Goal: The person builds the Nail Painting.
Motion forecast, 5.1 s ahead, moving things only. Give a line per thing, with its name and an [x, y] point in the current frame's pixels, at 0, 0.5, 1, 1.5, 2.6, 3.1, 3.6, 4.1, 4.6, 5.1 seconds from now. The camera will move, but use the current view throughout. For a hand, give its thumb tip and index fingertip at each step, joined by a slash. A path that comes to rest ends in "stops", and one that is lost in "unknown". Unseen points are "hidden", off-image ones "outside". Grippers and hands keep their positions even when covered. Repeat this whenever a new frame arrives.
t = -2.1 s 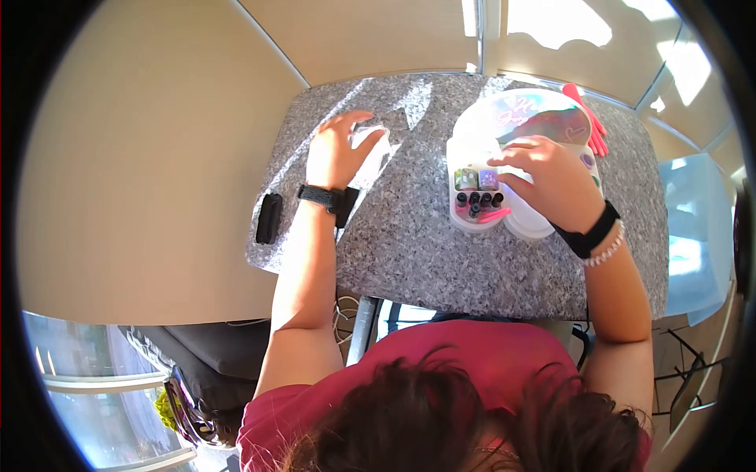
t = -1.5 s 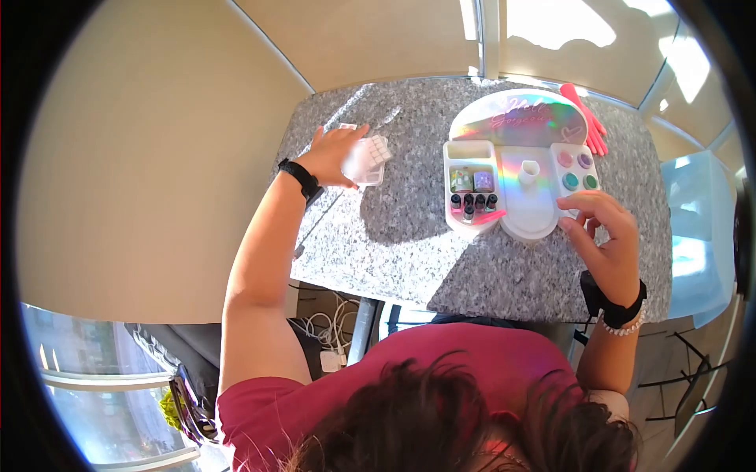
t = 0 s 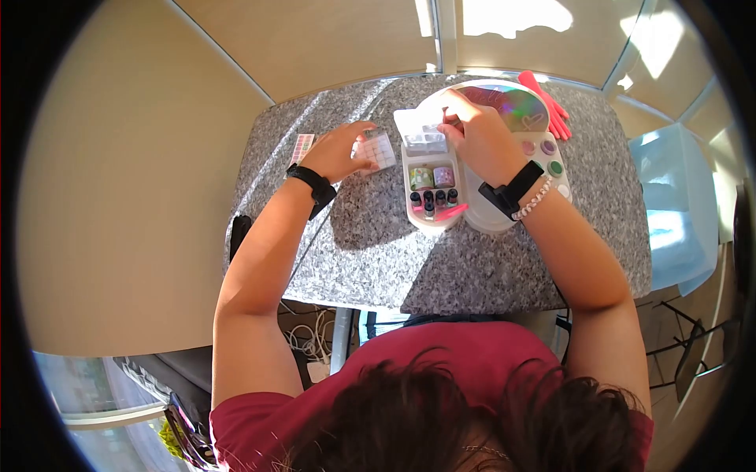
clear pack of fake nails: [376, 151] [411, 130] [429, 141] [429, 141] hidden hidden hidden hidden hidden hidden
pink nail sticker strip: [302, 149] [302, 149] [302, 149] [302, 149] [302, 149] [302, 149] [355, 175] [400, 159] [431, 143] [430, 142]
translucent bluish sticker sheet: hidden hidden [288, 181] [299, 172] [381, 148] [415, 145] [426, 140] hidden hidden hidden
left hand: [373, 161]/[372, 123] [393, 128]/[399, 114] [414, 133]/[413, 118] [310, 148]/[298, 133] [367, 141]/[361, 124] [390, 148]/[383, 137] [359, 170]/[350, 155] [394, 148]/[386, 143] [387, 159]/[382, 153] [412, 146]/[406, 141]
right hand: [442, 123]/[442, 108] [450, 118]/[450, 99] [476, 119]/[478, 101] [491, 131]/[493, 116] [427, 143]/[422, 130] [434, 138]/[434, 126] [443, 130]/[447, 123] [422, 143]/[416, 127] [453, 132]/[454, 122] [441, 142]/[448, 131]

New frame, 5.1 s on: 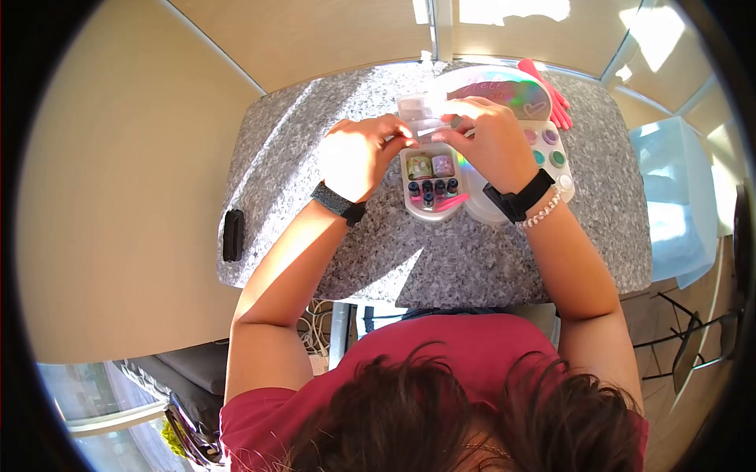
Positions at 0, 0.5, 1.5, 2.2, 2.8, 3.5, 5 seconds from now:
white holographic nail studio case: [484, 146] [484, 146] [484, 146] [484, 146] [487, 151] hidden [476, 133]
pink practice hand: [552, 96] [552, 96] [552, 96] [552, 96] [556, 89] [502, 141] [479, 151]
pink nail sticker strip: [426, 132] [441, 140] [441, 140] [441, 140] [441, 140] [441, 140] hidden
left hand: [408, 135]/[401, 131] [417, 142]/[418, 139] [418, 143]/[417, 137] [406, 140]/[400, 136] [411, 174]/[409, 122] unknown
right hand: [438, 132]/[446, 121] [552, 112]/[556, 92] [458, 156]/[462, 146] [592, 107]/[595, 99] [549, 109]/[563, 83] [508, 179]/[510, 133] [588, 120]/[554, 118]

